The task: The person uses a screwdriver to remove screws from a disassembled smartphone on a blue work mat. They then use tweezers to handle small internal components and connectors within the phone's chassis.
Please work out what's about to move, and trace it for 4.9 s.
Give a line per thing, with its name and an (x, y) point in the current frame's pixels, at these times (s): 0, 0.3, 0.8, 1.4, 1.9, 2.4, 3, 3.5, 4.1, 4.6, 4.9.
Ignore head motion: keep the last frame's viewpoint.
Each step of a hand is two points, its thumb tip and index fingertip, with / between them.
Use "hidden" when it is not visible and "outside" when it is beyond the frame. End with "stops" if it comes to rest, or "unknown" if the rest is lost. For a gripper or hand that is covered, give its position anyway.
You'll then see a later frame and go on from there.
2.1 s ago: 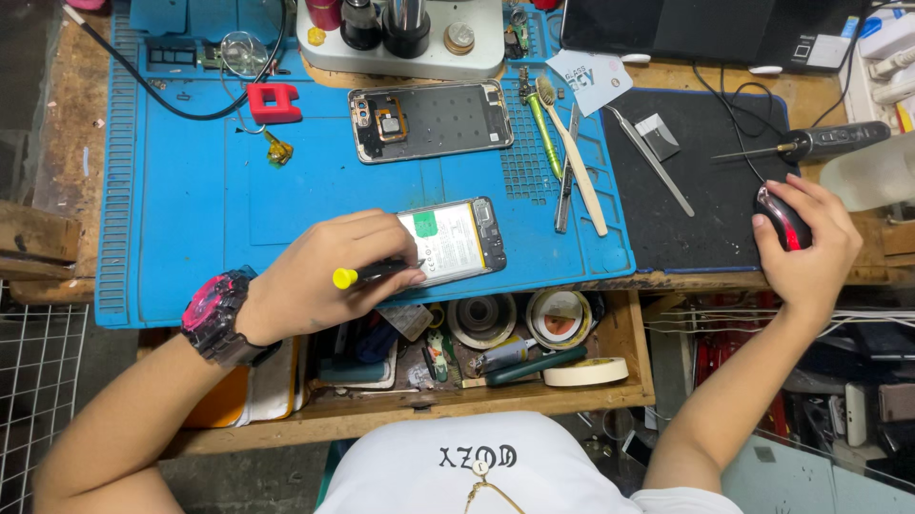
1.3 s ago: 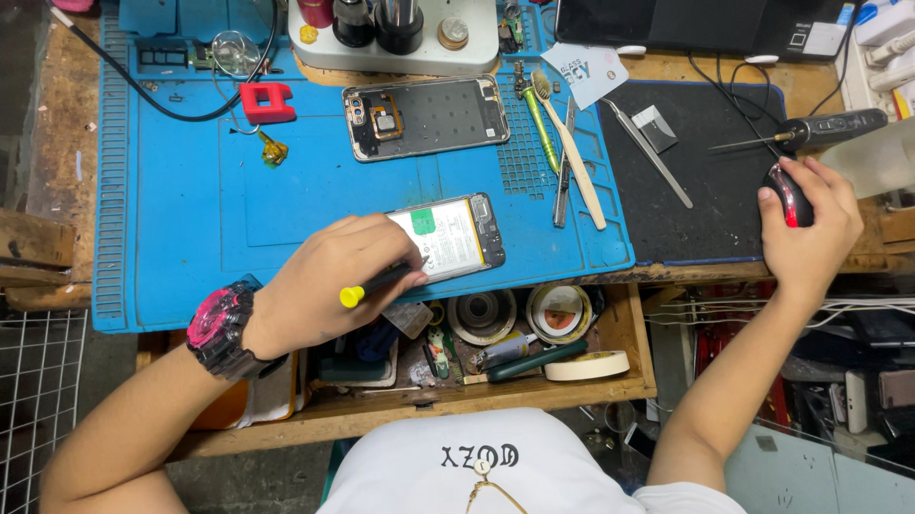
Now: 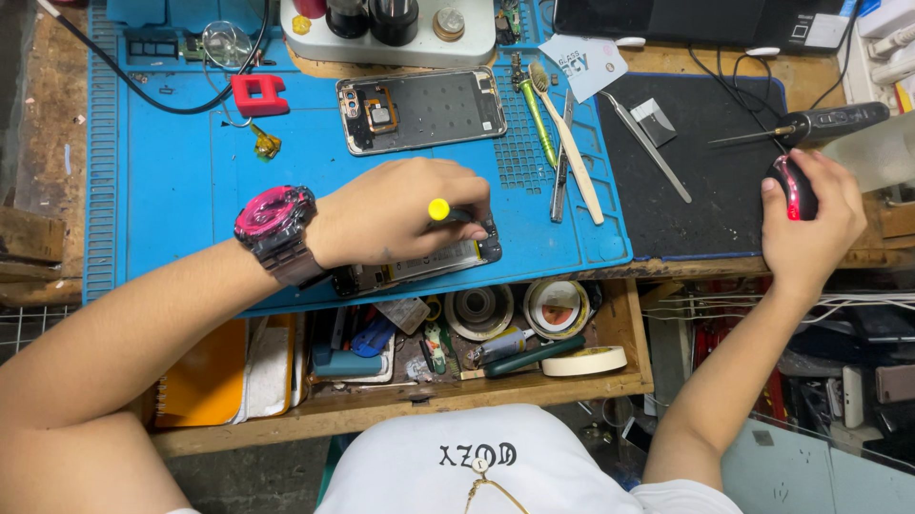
black screwdriver with yellow cap: (459, 216) (460, 214) (452, 214) (450, 214) (448, 214) (448, 217) (484, 283) (573, 152) (507, 184) (478, 202) (469, 204)
opened smartphone with exposed battery: (427, 261) (427, 261) (427, 261) (427, 261) (427, 261) (427, 261) (427, 261) (406, 241) (390, 235) stops
black and red computer mouse: (793, 190) (782, 193) (780, 194) (780, 194) (779, 194) (782, 192) (754, 186) stops
left hand: (477, 240)/(473, 222) (479, 236)/(468, 216) (479, 234)/(470, 217) (479, 235)/(469, 216) (476, 235)/(467, 216) (478, 234)/(468, 215) (460, 263)/(464, 241) (397, 292)/(380, 199) (371, 282)/(368, 199) stops
right hand: (770, 196)/(794, 163) (764, 203)/(785, 174) (764, 204)/(778, 175) (762, 206)/(776, 176) (762, 207)/(778, 179) (765, 197)/(797, 163) (485, 299)/(488, 264) (571, 160)/(557, 146) (499, 202)/(496, 187) (477, 215)/(496, 203) (477, 208)/(503, 193)

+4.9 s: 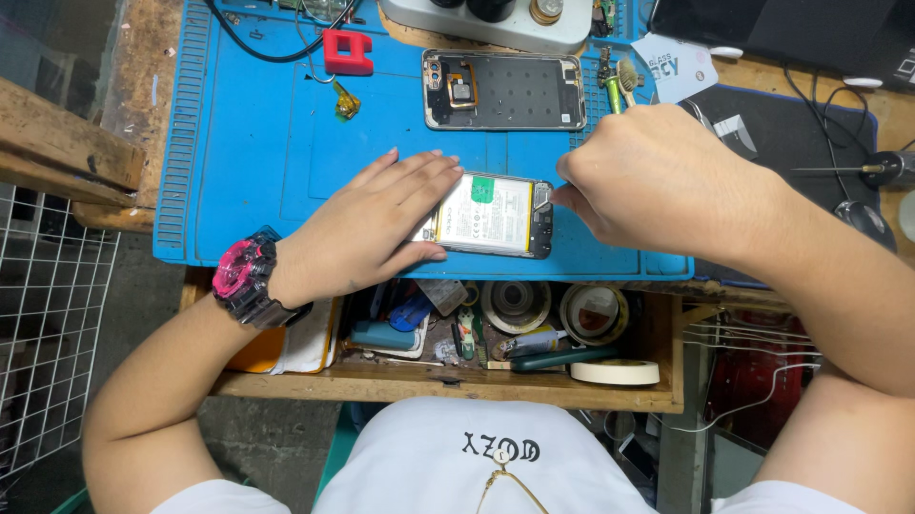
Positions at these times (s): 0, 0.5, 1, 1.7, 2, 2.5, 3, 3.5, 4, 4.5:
left hand: (443, 255)/(457, 170) (464, 247)/(476, 164) (552, 203)/(605, 129) (559, 197)/(584, 174) (562, 210)/(588, 164) (561, 214)/(565, 180) (568, 212)/(601, 149) (568, 208)/(564, 175) (567, 218)/(573, 168) (560, 210)/(568, 200)
right hand: (567, 203)/(597, 193) (568, 203)/(581, 194) (584, 201)/(563, 199) (581, 197)/(542, 195) (570, 199)/(563, 182) (577, 200)/(570, 194) (589, 199)/(565, 201) (606, 199)/(529, 193) (581, 195)/(565, 179) (597, 196)/(579, 180)

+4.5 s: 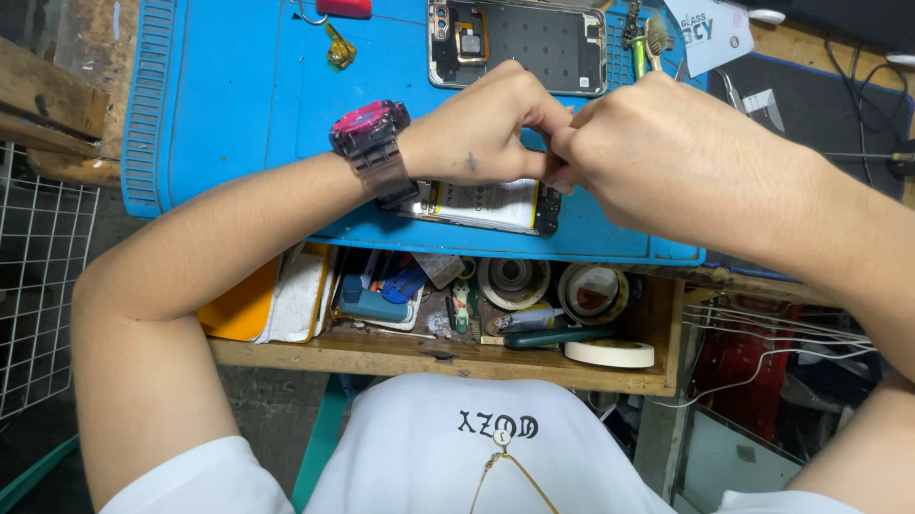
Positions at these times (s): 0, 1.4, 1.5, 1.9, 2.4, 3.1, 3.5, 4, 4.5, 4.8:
black screwdriver with yellow cap: hidden (592, 186) (596, 195) (665, 168) (623, 167) (611, 154) (613, 150) (596, 142) (589, 141) (582, 133)
opened smartphone with exposed battery: (473, 200) (496, 192) (493, 194) (487, 164) (489, 175) (495, 188) (493, 188) (489, 178) (483, 175) (478, 166)
left hand: (566, 184)/(576, 173) (479, 236)/(488, 150) (495, 229)/(499, 157) (532, 132)/(542, 96) (533, 150)/(557, 106) (533, 149)/(545, 126) (522, 147)/(531, 129) (517, 144)/(514, 132) stops
right hand: (609, 171)/(590, 153) (653, 206)/(646, 191) (637, 214)/(654, 210) (659, 175)/(675, 175) (622, 174)/(626, 156) (621, 160)/(616, 183) (611, 163)/(633, 168) (644, 165)/(632, 152) (638, 131)/(638, 132) (637, 129)/(634, 128)

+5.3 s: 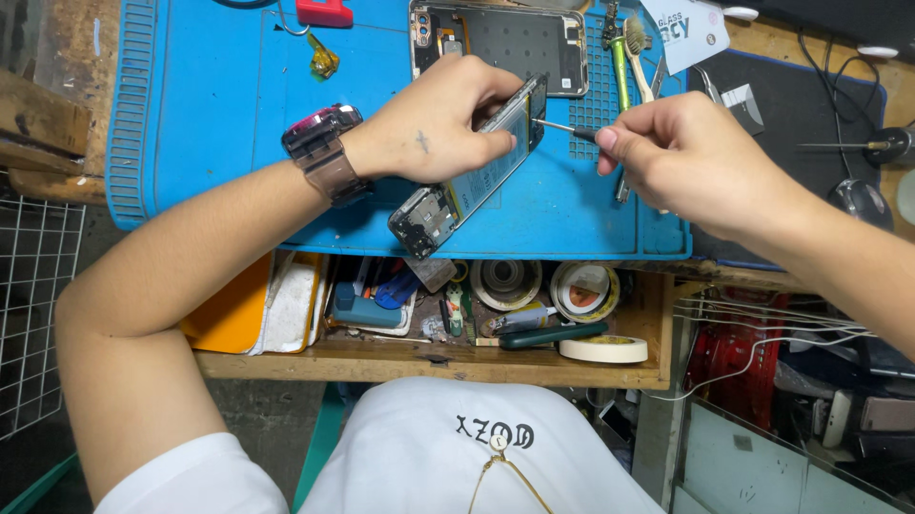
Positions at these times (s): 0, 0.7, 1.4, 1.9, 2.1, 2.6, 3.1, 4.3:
black screwdriver with yellow cap: (590, 137) (589, 140) (577, 140) (585, 136) (580, 138) (573, 135) (579, 134) (725, 174)
opened smartphone with exposed battery: (475, 178) (474, 178) (469, 176) (469, 170) (470, 175) (466, 173) (460, 168) (491, 170)
left hand: (506, 141)/(509, 125) (500, 137)/(492, 122) (500, 135)/(496, 121) (499, 137)/(504, 125) (498, 139)/(496, 128) (493, 136)/(492, 126) (490, 132)/(490, 120) (518, 147)/(558, 109)
right hand: (603, 138)/(604, 176) (587, 154)/(622, 168) (608, 138)/(630, 139) (600, 131)/(601, 165) (584, 135)/(586, 173) (610, 142)/(625, 140) (587, 129)/(593, 160) (694, 179)/(723, 165)

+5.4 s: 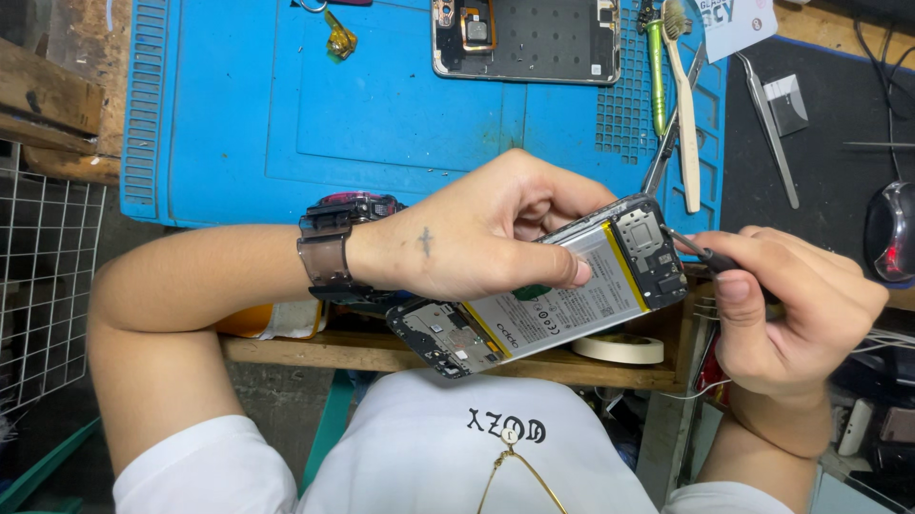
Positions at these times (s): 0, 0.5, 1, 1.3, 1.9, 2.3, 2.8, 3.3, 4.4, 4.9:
black screwdriver with yellow cap: (723, 264) (790, 241) (776, 234) (732, 208) (668, 171) (697, 170) (680, 173) (635, 168) hidden hidden
opened smartphone with exposed battery: (536, 296) (535, 305) (515, 275) (496, 201) (500, 180) stops
left hand: (584, 278)/(642, 244) (579, 290)/(643, 257) (569, 261)/(627, 241) (546, 193)/(567, 192) (551, 163)/(572, 114) (512, 234)/(563, 122) (506, 232)/(586, 136) (530, 216)/(584, 171) (624, 173)/(682, 109) (609, 172)/(671, 116)
right hand: (708, 254)/(702, 238) (801, 265)/(782, 238) (777, 233)/(774, 236) (707, 201)/(707, 176) (658, 178)/(644, 142) (659, 177)/(667, 150) (638, 190)/(652, 168) (626, 186)/(644, 166) (652, 181)/(591, 172) (646, 169)/(659, 158)

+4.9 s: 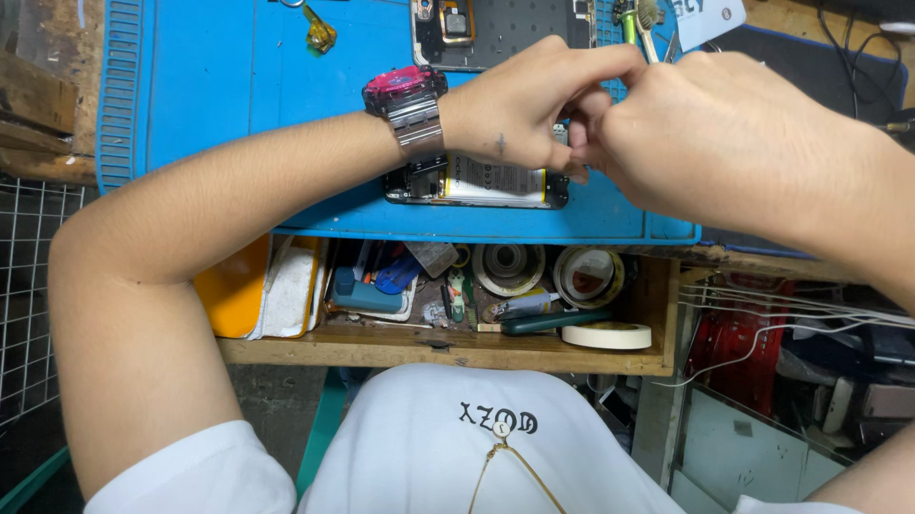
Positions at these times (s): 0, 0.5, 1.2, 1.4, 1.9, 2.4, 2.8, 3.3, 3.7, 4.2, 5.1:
left hand: (586, 158)/(641, 99) (575, 161)/(630, 115) (581, 179)/(584, 152) (578, 171)/(597, 153) (591, 172)/(602, 145) (599, 167)/(610, 134) (591, 191)/(587, 143) (603, 175)/(581, 135) (602, 170)/(600, 143) (596, 178)/(578, 155) (601, 172)/(590, 146)
right hand: (621, 153)/(633, 142) (629, 150)/(619, 143) (627, 151)/(609, 134) (611, 157)/(611, 114) (661, 154)/(642, 141) (662, 149)/(630, 141) (641, 148)/(597, 149) (632, 148)/(582, 135) (677, 134)/(685, 129) (639, 156)/(611, 140) (644, 153)/(576, 153)

